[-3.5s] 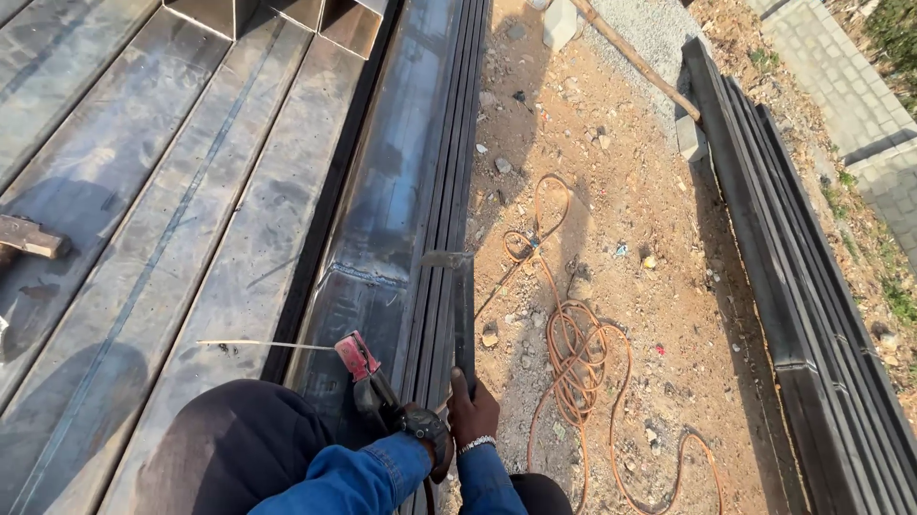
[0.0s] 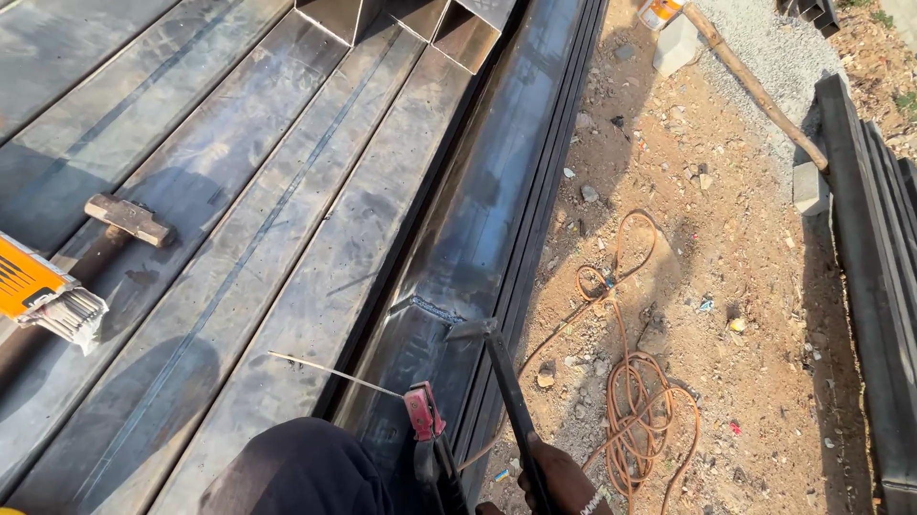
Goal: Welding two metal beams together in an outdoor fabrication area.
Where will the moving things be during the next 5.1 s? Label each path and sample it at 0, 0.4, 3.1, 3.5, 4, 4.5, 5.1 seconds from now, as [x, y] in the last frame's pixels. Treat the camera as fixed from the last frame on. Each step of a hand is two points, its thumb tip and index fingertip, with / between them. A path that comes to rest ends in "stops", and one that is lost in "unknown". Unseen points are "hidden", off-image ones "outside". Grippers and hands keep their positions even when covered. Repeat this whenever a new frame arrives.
metal chipping hammer: [512, 401] [492, 328] [272, 470] stops
red and black electrode holder with welding rod: hidden [434, 438] [656, 481] outside [621, 422] [604, 432] [577, 435]
right hand: [535, 435]/[528, 467] [495, 347]/[490, 361] outside/[641, 495] outside/[711, 495] [612, 479]/[634, 422] [587, 509]/[621, 429] outside/[589, 433]

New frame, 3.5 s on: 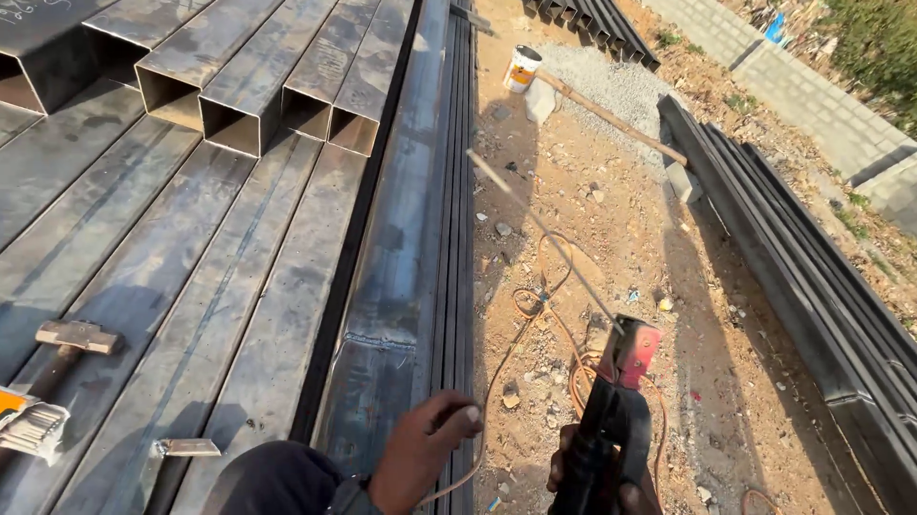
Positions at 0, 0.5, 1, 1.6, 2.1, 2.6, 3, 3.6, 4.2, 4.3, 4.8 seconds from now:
red and black electrode holder with welding rod: [613, 415] [526, 374] [506, 382] [476, 386] [458, 385] stops
left hand: [467, 404]/[472, 409] [528, 394]/[537, 406] [526, 414]/[533, 408] [482, 427]/[505, 423] [468, 436]/[494, 432] [472, 438]/[497, 439] [475, 435]/[496, 432] [477, 436]/[498, 441] [470, 427]/[495, 427] [473, 432]/[497, 436] [470, 430]/[492, 429]
right hand: [624, 468]/[592, 401] [526, 425]/[545, 376] [497, 449]/[523, 378] [464, 466]/[487, 382] [453, 460]/[471, 381] [454, 461]/[471, 382] [455, 464]/[473, 384] stops

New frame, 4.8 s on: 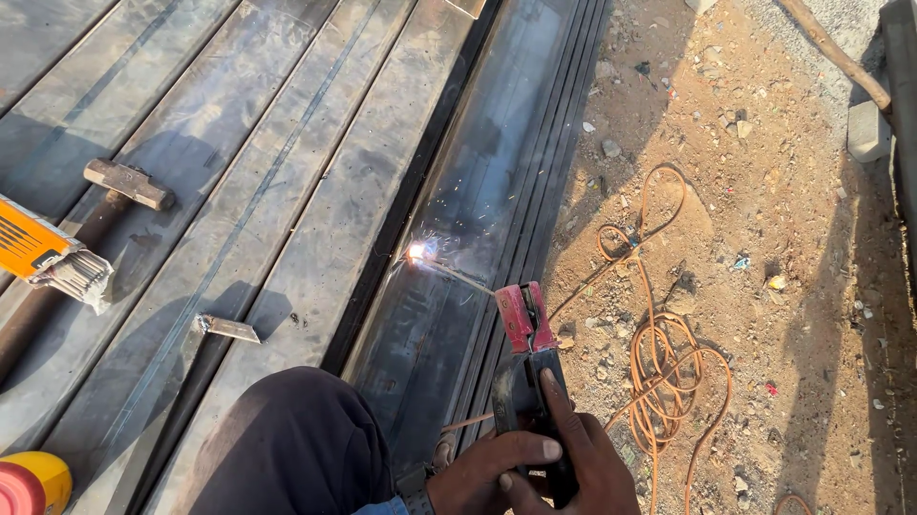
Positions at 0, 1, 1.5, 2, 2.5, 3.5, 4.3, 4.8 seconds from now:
left hand: [538, 440]/[558, 427] [529, 437]/[556, 434] [532, 474]/[555, 448] [526, 451]/[550, 437] [540, 435]/[564, 434] stops

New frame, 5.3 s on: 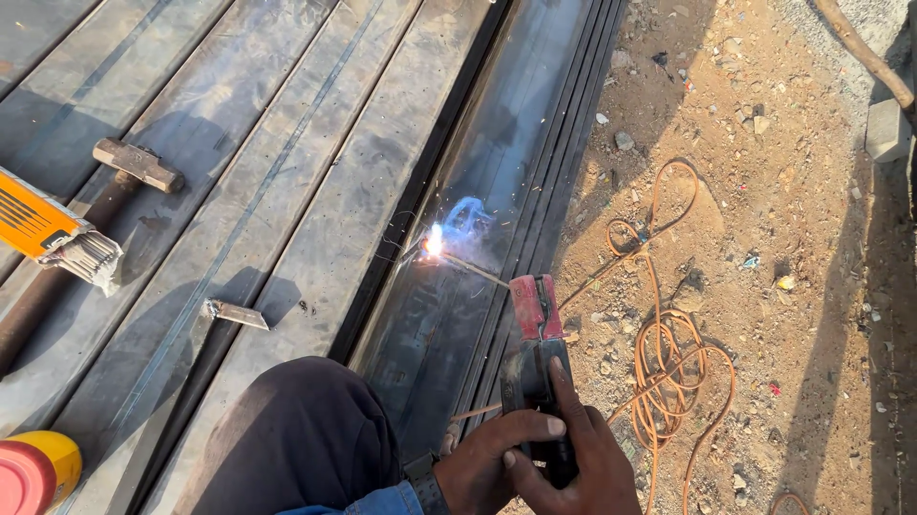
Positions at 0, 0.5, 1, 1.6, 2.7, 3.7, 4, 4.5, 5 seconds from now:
left hand: [544, 421]/[569, 422] [546, 420]/[569, 423] [547, 420]/[568, 422] [547, 415]/[567, 424] [545, 413]/[565, 419] [545, 412]/[565, 416] [546, 412]/[565, 417] [543, 402]/[564, 410] [543, 402]/[564, 410]
right hand: [517, 456]/[559, 357] [517, 456]/[562, 356] [517, 456]/[560, 356] [518, 453]/[560, 354] [516, 447]/[560, 352] [518, 447]/[558, 352] [514, 445]/[560, 352] [508, 436]/[558, 349] [509, 436]/[557, 351]

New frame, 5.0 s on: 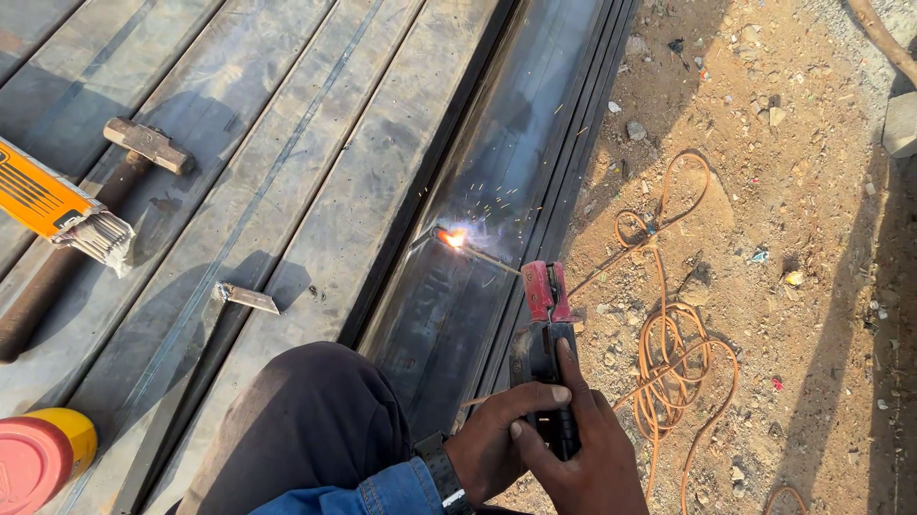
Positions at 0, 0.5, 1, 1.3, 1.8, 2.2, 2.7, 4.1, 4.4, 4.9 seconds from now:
left hand: [555, 391]/[575, 400] [553, 386]/[572, 396] [552, 385]/[574, 396] [552, 383]/[574, 396] [550, 378]/[569, 392] stops

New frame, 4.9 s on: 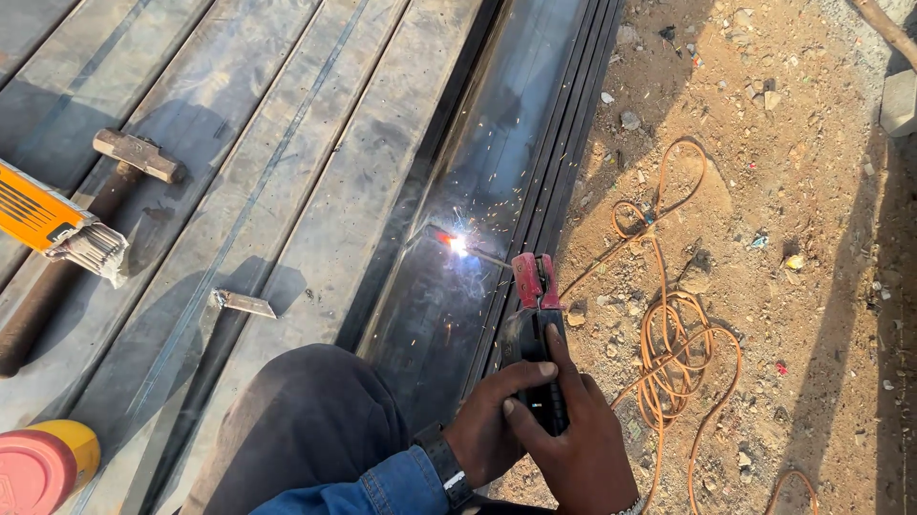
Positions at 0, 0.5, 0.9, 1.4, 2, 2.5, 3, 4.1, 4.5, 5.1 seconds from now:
left hand: [540, 368]/[562, 378] [540, 365]/[559, 375] [540, 360]/[559, 373] [540, 360]/[561, 373] [537, 353]/[558, 360] [527, 340]/[556, 345] [532, 344]/[559, 357] [521, 333]/[560, 344] [521, 332]/[559, 343] [516, 330]/[551, 336]
right hand: [508, 405]/[556, 321] [509, 403]/[557, 319] [505, 397]/[556, 318] [509, 399]/[556, 318] [509, 400]/[556, 318] [506, 396]/[554, 315] [505, 392]/[555, 315] [509, 388]/[553, 312] [509, 387]/[553, 312] [508, 381]/[552, 310]

